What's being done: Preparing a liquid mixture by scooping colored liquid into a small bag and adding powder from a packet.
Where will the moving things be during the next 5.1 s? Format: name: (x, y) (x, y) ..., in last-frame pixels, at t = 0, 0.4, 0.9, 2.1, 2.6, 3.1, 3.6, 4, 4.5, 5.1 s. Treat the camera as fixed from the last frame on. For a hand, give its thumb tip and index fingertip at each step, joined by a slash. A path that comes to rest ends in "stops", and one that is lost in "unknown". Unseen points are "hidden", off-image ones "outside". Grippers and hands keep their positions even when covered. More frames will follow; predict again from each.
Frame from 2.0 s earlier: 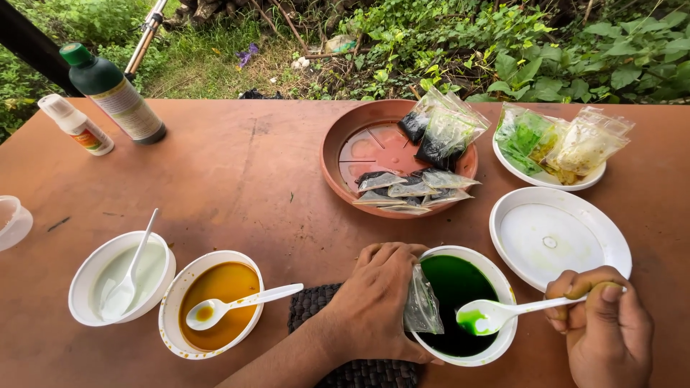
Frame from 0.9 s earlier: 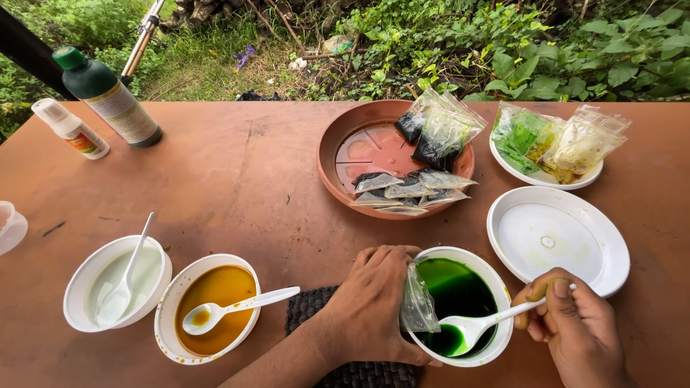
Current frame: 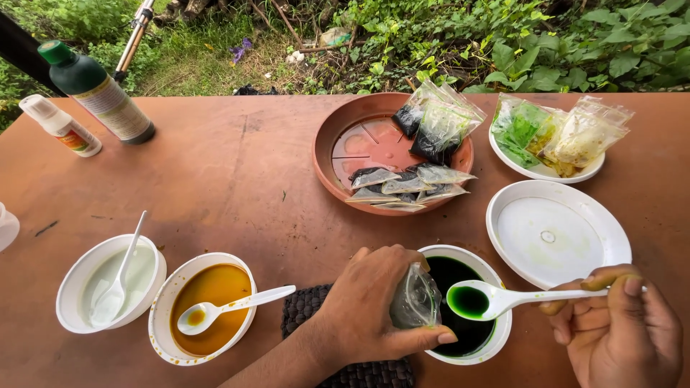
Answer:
white plastic spoon with green stain: (523, 296) (509, 303) (463, 320) (516, 313) (509, 323) (499, 306) (511, 293) (518, 297) (472, 327) (502, 305)
small clear plastic bag: (415, 299) (418, 308) (421, 308) (421, 306) (421, 307) (410, 302) (409, 308) (418, 307) (422, 317) (410, 301)
left hand: (449, 340)/(422, 274) (456, 343)/(428, 279) (456, 340)/(429, 283) (435, 371)/(420, 258) (435, 372)/(421, 262) (446, 354)/(417, 260) (451, 349)/(405, 283) (453, 334)/(409, 290) (457, 343)/(419, 287) (448, 381)/(407, 265)
right hand: (626, 277)/(592, 287) (606, 303)/(577, 303) (556, 366)/(528, 349) (607, 284)/(565, 303) (584, 287)/(547, 309) (572, 274)/(541, 293) (613, 275)/(575, 283) (625, 290)/(589, 292) (522, 369)/(518, 374) (577, 289)/(546, 301)

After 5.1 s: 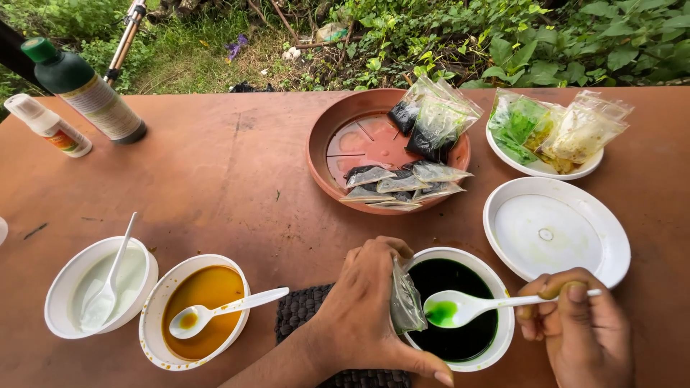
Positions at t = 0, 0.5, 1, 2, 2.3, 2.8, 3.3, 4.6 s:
white plastic spoon with green stain: (500, 302) (498, 300) (505, 314) (503, 305) (515, 289) (503, 313) (518, 289) (494, 291)
small clear plastic bag: (405, 301) (415, 305) (416, 316) (407, 298) (409, 297) (419, 310) (412, 302) (412, 308)
left hand: (444, 382)/(402, 263) (436, 379)/(416, 262) (430, 373)/(415, 266) (440, 331)/(409, 272) (444, 327)/(400, 284) (455, 339)/(411, 286) (447, 337)/(402, 280) (432, 375)/(417, 264)
right hand: (577, 286)/(545, 298) (569, 281)/(541, 294) (571, 292)/(550, 303) (579, 286)/(555, 291) (606, 280)/(579, 286) (597, 347)/(564, 326) (622, 311)/(582, 299) (561, 276)/(527, 282)

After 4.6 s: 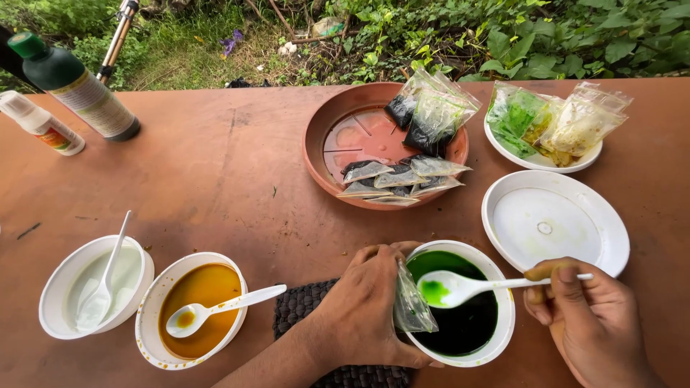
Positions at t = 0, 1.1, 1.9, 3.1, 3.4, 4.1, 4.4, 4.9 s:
white plastic spoon with green stain: (494, 285) (499, 316) (498, 308) (502, 305) (480, 313) (499, 293) (501, 300) (507, 312)
left hand: (433, 368)/(416, 257) (437, 368)/(428, 250) (440, 386)/(412, 254) (449, 335)/(415, 282) (450, 336)/(414, 285) (441, 387)/(417, 259) (437, 373)/(421, 257) (436, 369)/(422, 255)
right hand: (561, 268)/(527, 275) (570, 264)/(548, 304) (564, 259)/(544, 289) (608, 319)/(565, 317) (586, 366)/(559, 340) (560, 276)/(545, 292) (561, 278)/(549, 293) (565, 285)/(555, 299)

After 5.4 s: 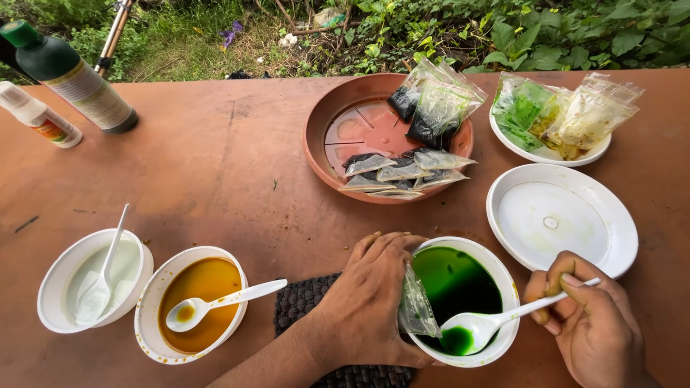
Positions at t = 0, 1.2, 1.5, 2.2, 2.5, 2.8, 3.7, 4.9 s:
white plastic spoon with green stain: (511, 314) (508, 301) (517, 295) (527, 294) (511, 305) (465, 329) (504, 289) (511, 308)
small clear plastic bag: (416, 305) (409, 293) (408, 292) (419, 301) (418, 304) (423, 305) (414, 291) (416, 308)
left hand: (432, 363)/(423, 244) (446, 333)/(414, 252) (441, 318)/(405, 278) (446, 330)/(416, 280) (447, 331)/(423, 275) (448, 333)/(425, 278) (435, 380)/(413, 251) (430, 367)/(419, 259)
right hand: (566, 282)/(557, 298) (572, 271)/(561, 287) (594, 275)/(576, 286) (617, 277)/(599, 287) (592, 314)/(574, 310) (522, 366)/(528, 378) (555, 269)/(543, 275) (560, 283)/(541, 280)

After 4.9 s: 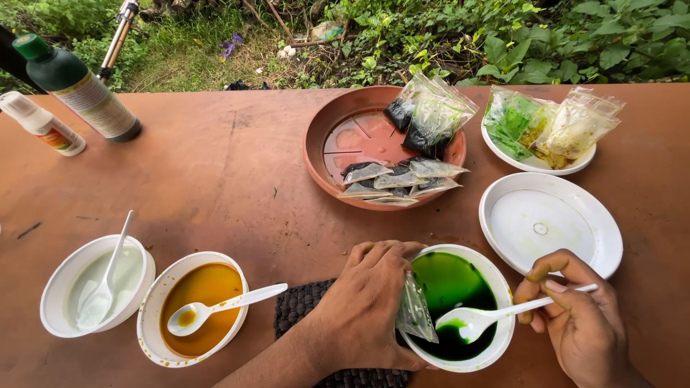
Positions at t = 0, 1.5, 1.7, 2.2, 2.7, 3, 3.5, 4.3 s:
white plastic spoon with green stain: (506, 311) (519, 290) (524, 289) (511, 302) (510, 306) (506, 278) (494, 296) (502, 313)
small clear plastic bag: (414, 310) (406, 289) (411, 292) (420, 306) (411, 295) (396, 285) (408, 298) (408, 311)
left hand: (428, 367)/(416, 263) (446, 316)/(405, 278) (445, 317)/(407, 278) (457, 336)/(421, 279) (451, 319)/(406, 278) (442, 337)/(396, 258) (432, 373)/(414, 255) (428, 371)/(418, 259)
right hand: (551, 286)/(533, 283) (583, 272)/(563, 269) (593, 272)/(574, 268) (581, 304)/(565, 305) (573, 332)/(539, 310) (571, 282)/(537, 284) (546, 280)/(521, 291) (552, 290)/(529, 305)

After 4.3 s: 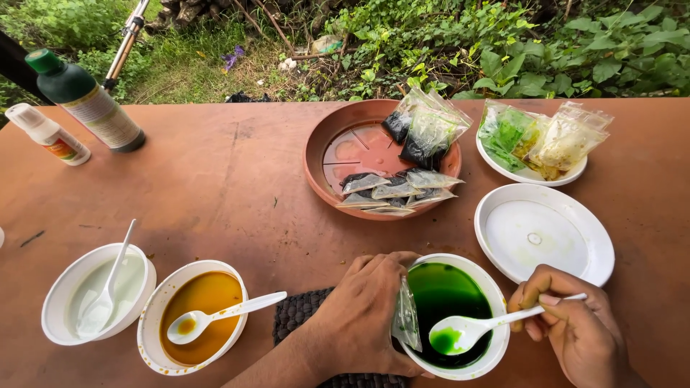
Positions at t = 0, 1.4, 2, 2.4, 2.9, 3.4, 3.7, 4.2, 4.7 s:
white plastic spoon with green stain: (498, 320) (502, 298) (507, 299) (491, 316) (459, 334) (498, 305) (493, 315) (493, 315) (491, 322)
small clear plastic bag: (405, 317) (401, 298) (409, 303) (415, 320) (412, 322) (397, 297) (406, 306) (407, 314) (406, 315)
left hand: (426, 376)/(416, 267) (440, 332)/(401, 284) (448, 340)/(400, 288) (452, 357)/(415, 288) (450, 355)/(412, 292) (434, 367)/(407, 259) outside/(413, 264) (434, 379)/(417, 267) (436, 383)/(417, 265)
right hand: (546, 298)/(524, 312) (559, 280)/(539, 289) (578, 288)/(552, 292) (551, 329)/(525, 326) (521, 375)/(505, 371) (557, 308)/(537, 307) (547, 306)/(531, 310) (545, 304)/(526, 313) (540, 307)/(524, 317)

